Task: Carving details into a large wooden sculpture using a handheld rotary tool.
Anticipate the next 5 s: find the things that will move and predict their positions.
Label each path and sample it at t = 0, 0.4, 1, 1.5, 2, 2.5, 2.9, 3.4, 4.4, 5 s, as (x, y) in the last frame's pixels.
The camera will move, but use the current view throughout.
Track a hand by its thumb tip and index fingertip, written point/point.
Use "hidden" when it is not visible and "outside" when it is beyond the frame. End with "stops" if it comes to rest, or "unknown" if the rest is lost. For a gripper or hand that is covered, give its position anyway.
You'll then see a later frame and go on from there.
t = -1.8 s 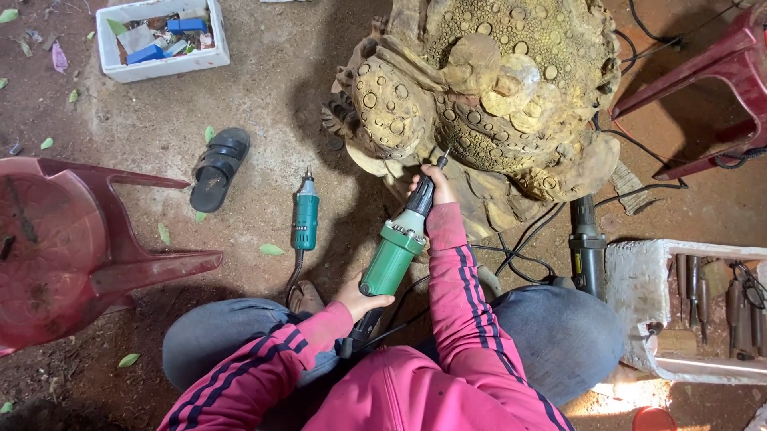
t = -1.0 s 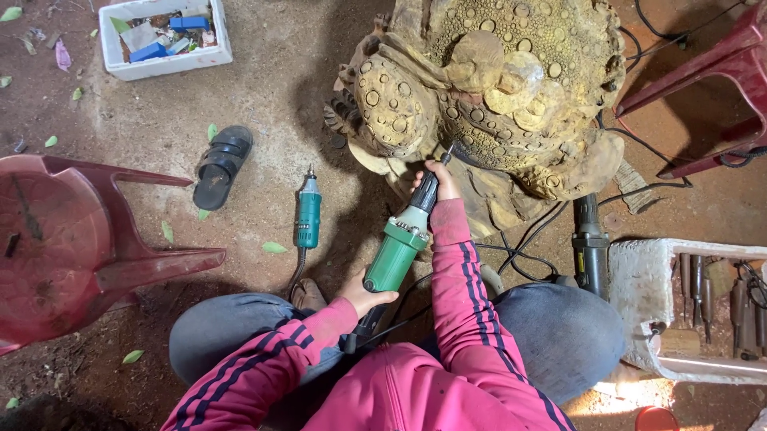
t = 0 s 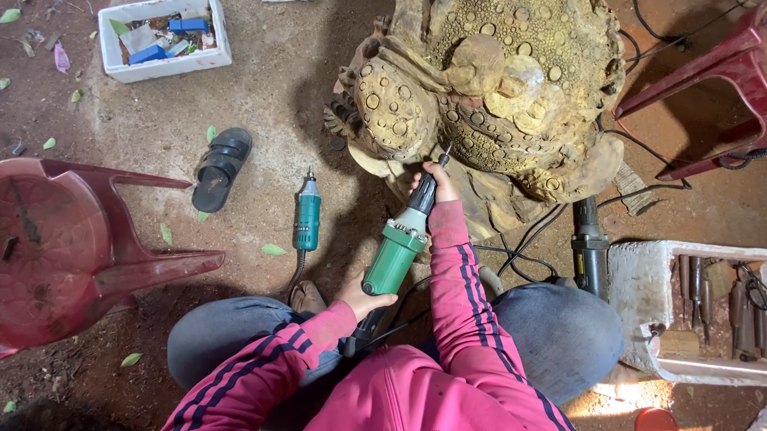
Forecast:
right hand: (426, 163)/(428, 165) (427, 163)/(429, 164) (426, 165)/(427, 166) (426, 165)/(428, 167) (426, 164)/(427, 167) (424, 167)/(425, 168) (424, 166)/(426, 167) (424, 165)/(426, 169) (429, 162)/(426, 164) (436, 155)/(432, 149)

